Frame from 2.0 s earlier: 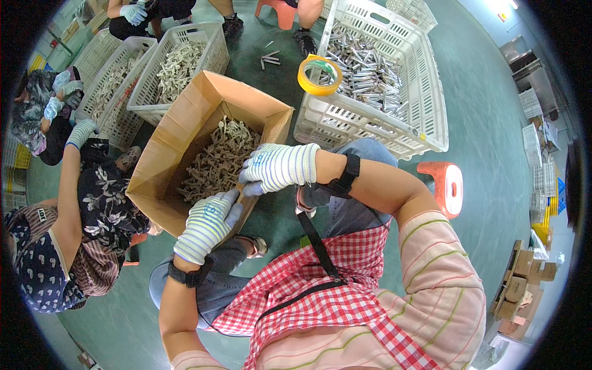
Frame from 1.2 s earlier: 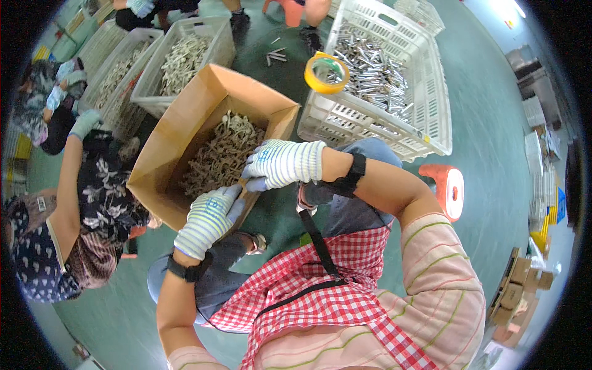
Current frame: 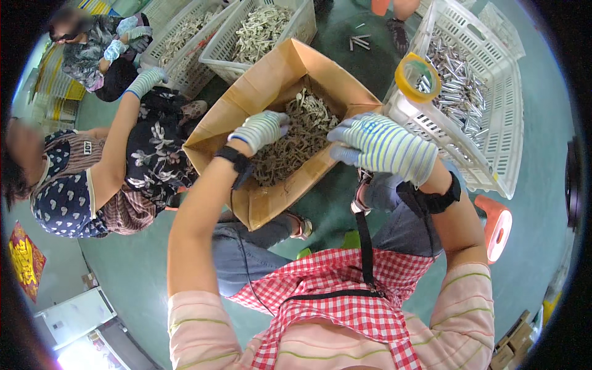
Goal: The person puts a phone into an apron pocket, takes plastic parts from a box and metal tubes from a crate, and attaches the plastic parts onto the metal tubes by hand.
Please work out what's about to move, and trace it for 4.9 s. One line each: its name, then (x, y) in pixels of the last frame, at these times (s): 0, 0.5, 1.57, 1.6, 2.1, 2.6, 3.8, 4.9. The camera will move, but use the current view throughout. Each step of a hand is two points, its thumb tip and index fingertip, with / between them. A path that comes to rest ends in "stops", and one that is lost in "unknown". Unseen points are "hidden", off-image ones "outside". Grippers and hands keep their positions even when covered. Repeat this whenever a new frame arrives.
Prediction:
white curved ornate plastic handle: hidden hidden hidden hidden hidden (274, 144) (313, 155) (343, 171)
left hand: (287, 125)/(283, 120) (245, 145)/(246, 141) (263, 151)/(262, 147) (261, 151)/(260, 147) (281, 145)/(281, 140) (260, 141)/(269, 120) (321, 172)/(324, 175) (339, 185)/(343, 187)
right hand: (337, 151)/(336, 136) (302, 168)/(312, 153) (311, 167)/(320, 156) (309, 167)/(319, 156) (320, 162)/(329, 153) (319, 167)/(330, 155) (358, 113)/(347, 96) (457, 128)/(457, 117)

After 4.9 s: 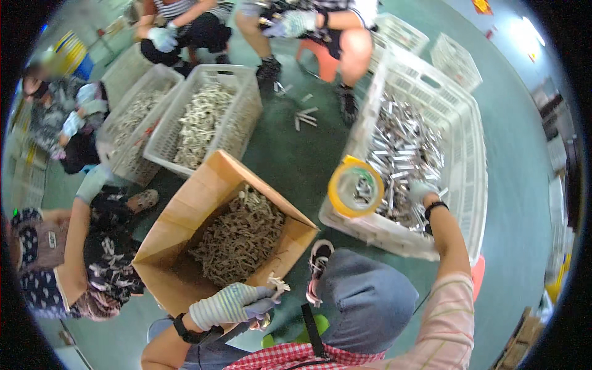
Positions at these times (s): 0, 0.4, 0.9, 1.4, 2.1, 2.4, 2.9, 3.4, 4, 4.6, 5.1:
white curved ornate plastic handle: (277, 286) (280, 283) (244, 273) (232, 273) (229, 276) (231, 281) (239, 283) (226, 273) (207, 267) (217, 273) (216, 277)
silver metal tube: hidden hidden (311, 211) (234, 294) (239, 300) (241, 287) (242, 276) (239, 275) (237, 286) stops
left hand: (273, 303)/(280, 299) (272, 300)/(275, 292) (246, 301)/(250, 284) (226, 294)/(237, 284) (230, 299)/(233, 286) (233, 302)/(234, 285) (230, 300)/(227, 287) (220, 288)/(222, 277) (202, 283)/(218, 273) (209, 295)/(220, 269) (214, 301)/(222, 271)
right hand: (408, 188)/(407, 175) (408, 165)/(412, 164) (307, 239)/(288, 209) (245, 299)/(226, 283) (249, 306)/(228, 292) (250, 293)/(231, 276) (250, 290)/(243, 276) (244, 290)/(236, 271) (246, 301)/(237, 281) (247, 298)/(242, 281) (247, 297)/(243, 283)

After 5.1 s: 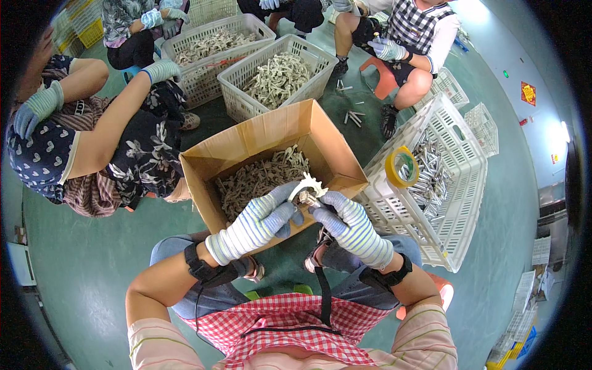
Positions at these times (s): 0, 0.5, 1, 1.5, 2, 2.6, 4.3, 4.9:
left hand: (293, 204)/(303, 185) (293, 205)/(303, 186) (289, 204)/(299, 183) (292, 203)/(301, 183) (294, 204)/(302, 179) (289, 213)/(298, 182) (298, 209)/(305, 222) (295, 209)/(309, 225)
right hand: (318, 212)/(316, 201) (316, 214)/(314, 201) (314, 216)/(312, 202) (315, 217)/(313, 205) (316, 214)/(308, 207) (316, 219)/(314, 213) (318, 217)/(310, 210) (319, 217)/(308, 210)

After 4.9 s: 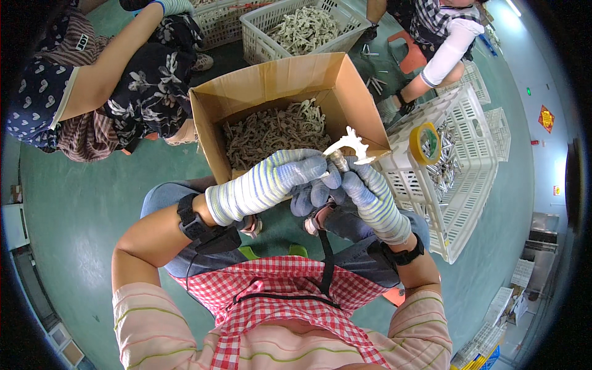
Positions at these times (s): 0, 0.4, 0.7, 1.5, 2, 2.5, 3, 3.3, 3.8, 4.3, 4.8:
white curved ornate plastic handle: (338, 144) (339, 145) (338, 142) (334, 144) (334, 149) (333, 152) (331, 153) (331, 153) (292, 187) (292, 200) (296, 187)
silver metal tube: (340, 164) (343, 164) (342, 163) (340, 163) (336, 167) (336, 169) (334, 169) (333, 167) (300, 197) (296, 212) (303, 197)
left hand: (324, 160)/(333, 182) (326, 160)/(333, 183) (323, 152)/(339, 183) (322, 158)/(327, 176) (319, 161)/(325, 173) (317, 173)/(319, 169) (313, 173)/(315, 170) (315, 172)/(314, 167) (292, 117)/(327, 146) (297, 137)/(333, 168) (309, 125)/(334, 146)
right hand: (344, 175)/(331, 166) (340, 174)/(331, 163) (341, 175)/(333, 165) (341, 173)/(334, 179) (339, 175)/(325, 180) (341, 176)/(326, 179) (339, 177)/(324, 179) (340, 172)/(326, 171) (307, 207)/(302, 200) (301, 221)/(295, 211) (310, 206)/(298, 199)

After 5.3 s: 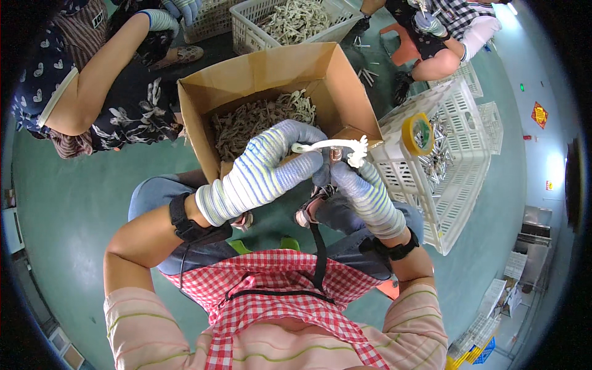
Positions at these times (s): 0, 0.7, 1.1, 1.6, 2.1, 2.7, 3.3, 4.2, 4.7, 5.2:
white curved ornate plastic handle: (333, 142) (334, 135) (330, 136) (335, 142) (329, 139) (326, 125) (331, 139) (329, 145) (325, 147) (323, 148)
left hand: (318, 155)/(320, 144) (314, 149)/(318, 148) (315, 150)/(321, 150) (309, 147)/(324, 150) (309, 141)/(325, 152) (304, 138)/(316, 142) (313, 155)/(319, 153) (309, 161)/(325, 129) (313, 168)/(330, 132) (315, 180)/(328, 134)
right hand: (335, 161)/(321, 147) (336, 160)/(327, 165) (340, 155)/(324, 174) (345, 158)/(312, 159) (334, 168)/(324, 159) (332, 167)/(327, 156) (332, 170)/(326, 161) (333, 169)/(323, 171) (332, 168)/(325, 176) (331, 166)/(321, 170)

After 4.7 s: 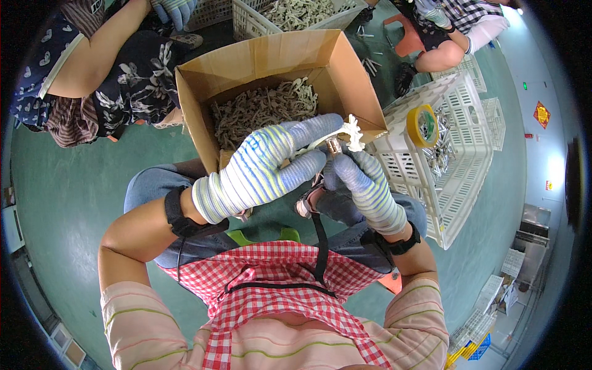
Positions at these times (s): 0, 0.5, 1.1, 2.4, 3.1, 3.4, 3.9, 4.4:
white curved ornate plastic handle: (330, 134) (327, 135) (326, 134) (339, 121) (340, 125) (338, 126) (331, 114) (342, 120)
silver metal tube: (334, 146) (331, 148) (330, 147) (344, 139) (344, 140) (342, 140) (336, 139) (339, 161)
left hand: (317, 157)/(335, 119) (319, 169)/(333, 121) (318, 169)/(328, 121) (321, 156)/(326, 122) (321, 146)/(325, 137) (316, 140)/(321, 136) (305, 125)/(314, 121) (316, 143)/(324, 134)
right hand: (336, 156)/(328, 165) (335, 154)/(324, 158) (333, 152)/(325, 164) (347, 142)/(329, 147) (346, 148)/(335, 155) (345, 147)/(333, 152) (345, 146)/(324, 152) (345, 148)/(328, 142)

